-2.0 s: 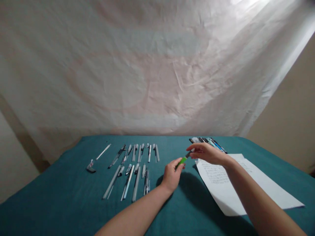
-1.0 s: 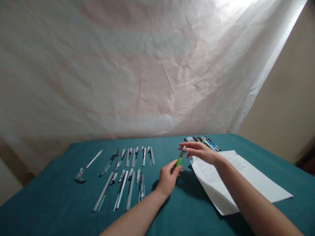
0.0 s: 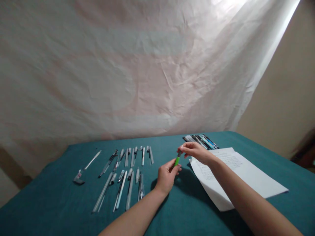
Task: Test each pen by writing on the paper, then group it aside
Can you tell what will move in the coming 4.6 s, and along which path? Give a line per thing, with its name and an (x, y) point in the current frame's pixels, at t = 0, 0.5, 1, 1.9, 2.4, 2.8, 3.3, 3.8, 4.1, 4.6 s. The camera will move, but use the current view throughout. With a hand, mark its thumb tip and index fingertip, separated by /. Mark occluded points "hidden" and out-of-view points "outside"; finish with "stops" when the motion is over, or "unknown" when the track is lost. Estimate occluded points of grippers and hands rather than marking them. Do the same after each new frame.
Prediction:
green pen: (178, 160) (188, 160) (188, 161) (189, 155) (237, 161) (240, 168) (243, 168) (242, 168) (242, 168) (245, 168)
left hand: (180, 165)/(180, 159) (192, 181)/(193, 165) (192, 181)/(197, 174) (194, 182)/(191, 161) (205, 201)/(209, 186) (205, 201)/(210, 189) stops
right hand: (181, 149)/(179, 152) (186, 149)/(186, 154) (186, 151)/(187, 155) (190, 153)/(183, 150) (223, 162)/(222, 163) (227, 170)/(226, 169) (228, 170)/(232, 175) stops

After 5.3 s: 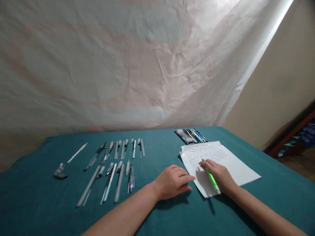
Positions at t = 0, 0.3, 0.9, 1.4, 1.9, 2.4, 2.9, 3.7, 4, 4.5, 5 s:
green pen: (211, 178) (192, 172) (185, 168) (183, 165) (181, 156) (205, 130) (202, 135) (202, 138) stops
clear pen barrel: (143, 147) (143, 147) (143, 147) (143, 147) (143, 147) (143, 147) (143, 147) (143, 147) (143, 147) (141, 151) (150, 154)
left hand: (193, 192)/(196, 181) (198, 205)/(202, 184) (191, 187)/(193, 178) (189, 185)/(191, 176) (188, 183)/(189, 168) (186, 181)/(188, 167) (186, 182)/(187, 168) (182, 174)/(183, 167) (175, 171)/(177, 163) (174, 171)/(176, 163) (161, 156)/(162, 151)
right hand: (204, 169)/(200, 166) (188, 165)/(187, 163) (184, 161)/(181, 159) (186, 160)/(181, 151) (182, 158)/(185, 165) (204, 133)/(205, 134) (203, 136)/(204, 137) (166, 139)/(164, 136) (142, 149)/(138, 144) (139, 148)/(135, 147) unknown

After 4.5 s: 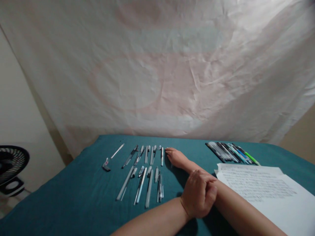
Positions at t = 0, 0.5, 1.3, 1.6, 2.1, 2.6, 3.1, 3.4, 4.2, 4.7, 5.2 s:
clear pen barrel: (170, 157) (180, 162) (199, 173) (205, 174) (205, 177) (188, 162) stops
thin ink refill: hidden hidden hidden hidden hidden (213, 183) (214, 175) (211, 174) hidden hidden hidden
small black pen end plug: hidden hidden (195, 174) (195, 174) (195, 174) (195, 174) (195, 174) (195, 174) (197, 176) (201, 171) (205, 165)
left hand: (215, 191)/(217, 182) (196, 169)/(197, 163) (189, 172)/(190, 162) (191, 171)/(190, 162) (201, 167)/(200, 165) (183, 156)/(185, 162) (181, 157)/(183, 161) (182, 158)/(184, 161) stops

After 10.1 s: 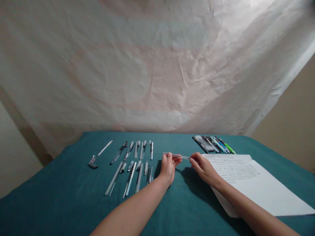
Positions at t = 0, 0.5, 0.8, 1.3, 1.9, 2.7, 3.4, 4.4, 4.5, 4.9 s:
clear pen barrel: (177, 156) (177, 156) (177, 156) (177, 156) (178, 156) (178, 156) (191, 161) (243, 163) (252, 169) (264, 178)
small black pen end plug: (190, 159) (191, 159) (190, 158) (190, 159) (190, 159) (191, 159) (203, 168) (259, 164) (272, 170) (283, 176)
left hand: (171, 152)/(172, 154) (171, 152)/(173, 155) (171, 152)/(173, 154) (172, 152)/(174, 155) (172, 152)/(174, 154) (172, 152)/(174, 154) (184, 155)/(185, 158) (218, 206)/(228, 192) (219, 207)/(228, 193) (219, 208)/(229, 195)
right hand: (191, 159)/(191, 162) (192, 158)/(192, 165) (192, 159)/(191, 161) (192, 159)/(192, 164) (192, 158)/(192, 166) (192, 158)/(192, 168) (190, 164)/(184, 158) (232, 160)/(227, 161) (236, 166)/(234, 168) (247, 175)/(250, 182)

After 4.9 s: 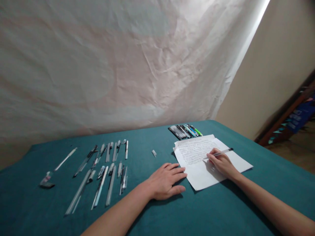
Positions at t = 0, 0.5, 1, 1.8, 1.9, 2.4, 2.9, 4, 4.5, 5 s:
clear pen barrel: (220, 153) (220, 153) (220, 154) (197, 155) (184, 158) (169, 160) (167, 166) (167, 168) (167, 169) (157, 158)
clear pen cap: (154, 153) (154, 153) (154, 153) (154, 154) (153, 155) (153, 156) (152, 152) (157, 157) (157, 156) (147, 152)
small black pen end plug: (231, 149) (231, 149) (230, 149) (209, 156) (195, 162) (179, 169) (178, 177) (176, 182) (176, 181) hidden
left hand: (185, 190)/(192, 176) (185, 190)/(192, 176) (185, 190)/(191, 177) (160, 162)/(161, 156) (157, 162)/(162, 158) (157, 157)/(158, 153) (152, 151)/(150, 149) (156, 153)/(154, 151) (156, 153)/(154, 151) (150, 152)/(146, 149)
right hand: (209, 154)/(211, 159) (208, 155)/(211, 159) (209, 155)/(211, 159) (186, 158)/(184, 156) (175, 157)/(173, 155) (165, 159)/(163, 157) (164, 167)/(160, 164) (164, 168)/(157, 168) (163, 168)/(157, 167) (163, 165)/(158, 161)

